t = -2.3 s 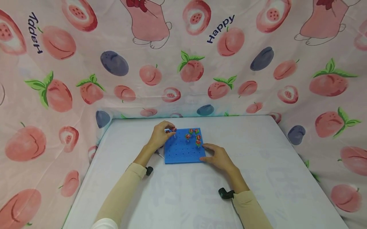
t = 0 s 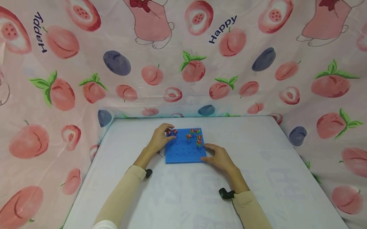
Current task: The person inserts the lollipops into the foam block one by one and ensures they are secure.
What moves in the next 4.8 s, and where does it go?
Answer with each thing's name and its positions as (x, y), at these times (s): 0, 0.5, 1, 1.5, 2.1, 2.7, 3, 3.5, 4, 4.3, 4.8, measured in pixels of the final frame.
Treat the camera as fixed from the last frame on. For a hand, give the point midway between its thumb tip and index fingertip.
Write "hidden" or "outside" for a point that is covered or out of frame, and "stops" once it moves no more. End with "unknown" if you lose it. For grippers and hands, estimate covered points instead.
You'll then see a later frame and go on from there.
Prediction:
purple and red wrapped lollipop: hidden hidden hidden (162, 145) (162, 145) (160, 143) (160, 143) (160, 140) (162, 137) (164, 136) (168, 136)
left hand: (175, 132) (174, 133) (169, 135) (167, 139) (164, 144) (164, 145) (164, 144) (164, 141) (165, 138) (168, 137) (171, 137)

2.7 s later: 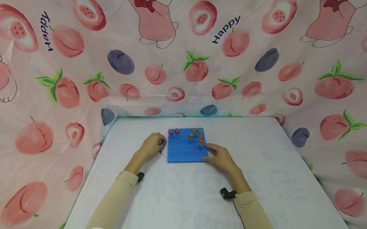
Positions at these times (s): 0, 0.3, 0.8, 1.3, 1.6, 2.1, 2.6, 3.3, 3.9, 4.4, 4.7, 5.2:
purple and red wrapped lollipop: (162, 142) (162, 142) (162, 139) (164, 136) (167, 135) (170, 135) (172, 135) (172, 136) (172, 137) stops
left hand: (166, 144) (166, 143) (167, 140) (168, 137) (170, 136) (173, 136) (175, 136) (175, 136) (175, 137) stops

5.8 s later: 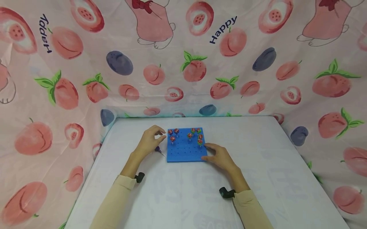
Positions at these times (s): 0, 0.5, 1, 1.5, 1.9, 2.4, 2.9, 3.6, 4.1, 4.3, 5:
purple and red wrapped lollipop: hidden hidden (155, 141) (155, 141) (154, 141) (154, 140) (155, 138) (160, 138) (163, 139) (164, 139) (169, 140)
left hand: (166, 135) (160, 137) (158, 139) (158, 141) (157, 142) (156, 141) (159, 138) (162, 138) (166, 139) (167, 139) (172, 141)

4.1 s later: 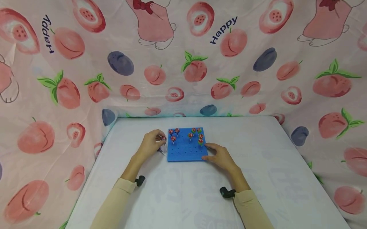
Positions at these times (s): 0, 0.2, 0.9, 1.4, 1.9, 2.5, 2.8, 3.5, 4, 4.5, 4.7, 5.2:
purple and red wrapped lollipop: (163, 139) (165, 139) (170, 140) (171, 141) (171, 142) stops
left hand: (166, 139) (168, 139) (172, 141) (173, 141) (174, 142) (174, 144) (174, 145) (168, 139) (162, 142) (161, 144) stops

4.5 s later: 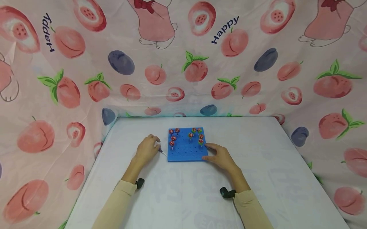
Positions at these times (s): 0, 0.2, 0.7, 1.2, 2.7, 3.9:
purple wrapped lollipop: (159, 149) (158, 148) (158, 146) (157, 145) (163, 140) hidden

